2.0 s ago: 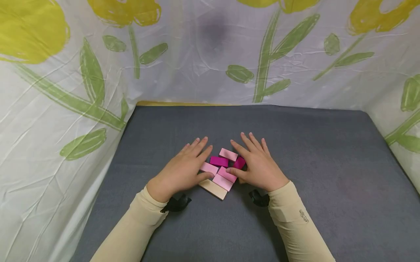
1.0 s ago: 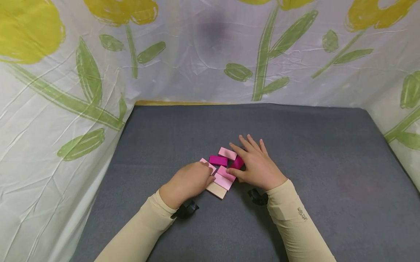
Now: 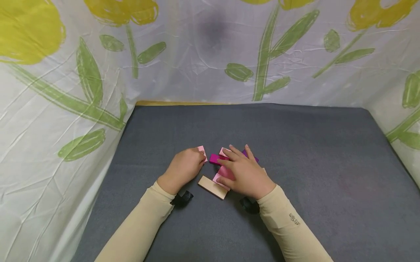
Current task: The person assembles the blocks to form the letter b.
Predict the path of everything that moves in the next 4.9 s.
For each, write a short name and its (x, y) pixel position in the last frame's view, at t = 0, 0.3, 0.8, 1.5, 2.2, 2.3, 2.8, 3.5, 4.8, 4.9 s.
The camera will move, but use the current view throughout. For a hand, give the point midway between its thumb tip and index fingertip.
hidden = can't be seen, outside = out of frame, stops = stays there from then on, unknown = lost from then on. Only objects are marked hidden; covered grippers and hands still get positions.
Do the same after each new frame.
light pink block: (202, 152) (201, 149) (200, 146) (201, 144) stops
long plain wooden block: (213, 187) (213, 187) (207, 185) (205, 184) (202, 184) (200, 181) (196, 173) (197, 167) (198, 164) (198, 164)
left hand: (199, 162) (200, 155) (199, 153) stops
right hand: (213, 170) (209, 179) (207, 191) (208, 193) (201, 189) (198, 187) (194, 176) (194, 170) (202, 171) (206, 172)

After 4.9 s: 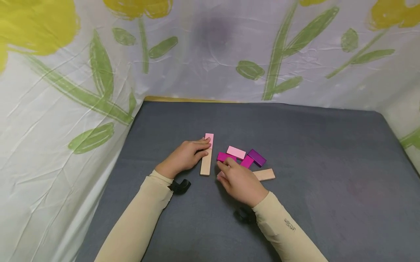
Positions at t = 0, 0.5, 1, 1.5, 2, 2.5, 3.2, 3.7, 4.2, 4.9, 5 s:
light pink block: hidden (222, 176) (222, 184) (216, 190) (209, 185) (206, 179) stops
right hand: (213, 171) (221, 183) (220, 192) (213, 194) (206, 188) (203, 184) stops

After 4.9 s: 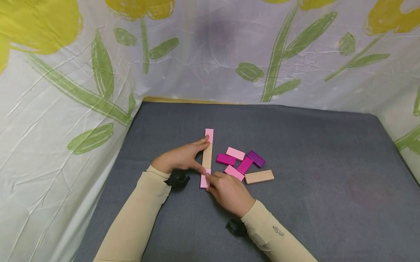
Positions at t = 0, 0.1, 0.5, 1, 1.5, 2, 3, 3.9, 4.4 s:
long plain wooden block: (259, 176) (259, 176) (259, 176) (259, 176) (250, 178) (253, 178) (252, 189) (233, 200) (231, 200)
right hand: (202, 185) (203, 185) (205, 185) (223, 178) (245, 177) (251, 177) (251, 192) (233, 207) (230, 211)

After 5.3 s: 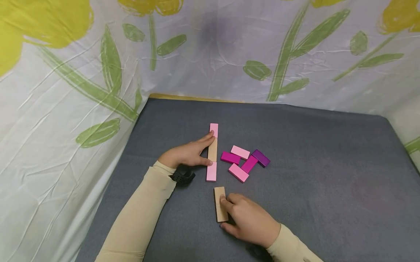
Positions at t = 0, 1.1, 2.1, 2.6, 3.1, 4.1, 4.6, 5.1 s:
light pink block: (214, 130) (214, 130) (214, 127) (215, 126) (214, 122) stops
long plain wooden block: (213, 149) (213, 149) (213, 146) (213, 144) (213, 141) stops
light pink block: (211, 171) (211, 171) (212, 167) (212, 166) (212, 160) stops
long plain wooden block: (220, 205) (210, 198) (210, 196) (210, 190) (210, 184) stops
right hand: (216, 212) (207, 205) (207, 203) (206, 197) (207, 191) (208, 188) (219, 172) (226, 159)

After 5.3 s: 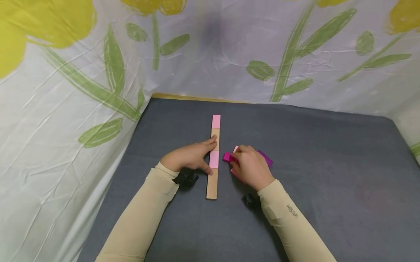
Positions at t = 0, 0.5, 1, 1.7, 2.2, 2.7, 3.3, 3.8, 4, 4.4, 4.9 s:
magenta block: (229, 157) (228, 153) (226, 149) (225, 148) (226, 148) stops
pale pink block: (236, 149) hidden hidden hidden hidden (238, 146) (242, 146) (244, 147) (245, 149) stops
right hand: (227, 160) (226, 154) (223, 149) (222, 148) (222, 149) (231, 146) (237, 146) (241, 149) (243, 149) stops

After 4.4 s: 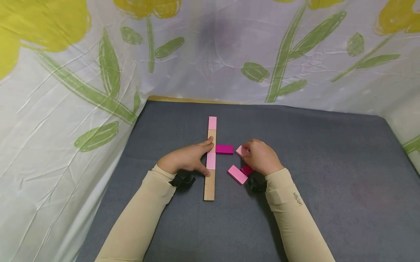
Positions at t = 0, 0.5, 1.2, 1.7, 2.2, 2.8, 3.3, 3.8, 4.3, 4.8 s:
right hand: (240, 152) (238, 153) (236, 154) (240, 155) (246, 162) (245, 167) (246, 167) (247, 169) stops

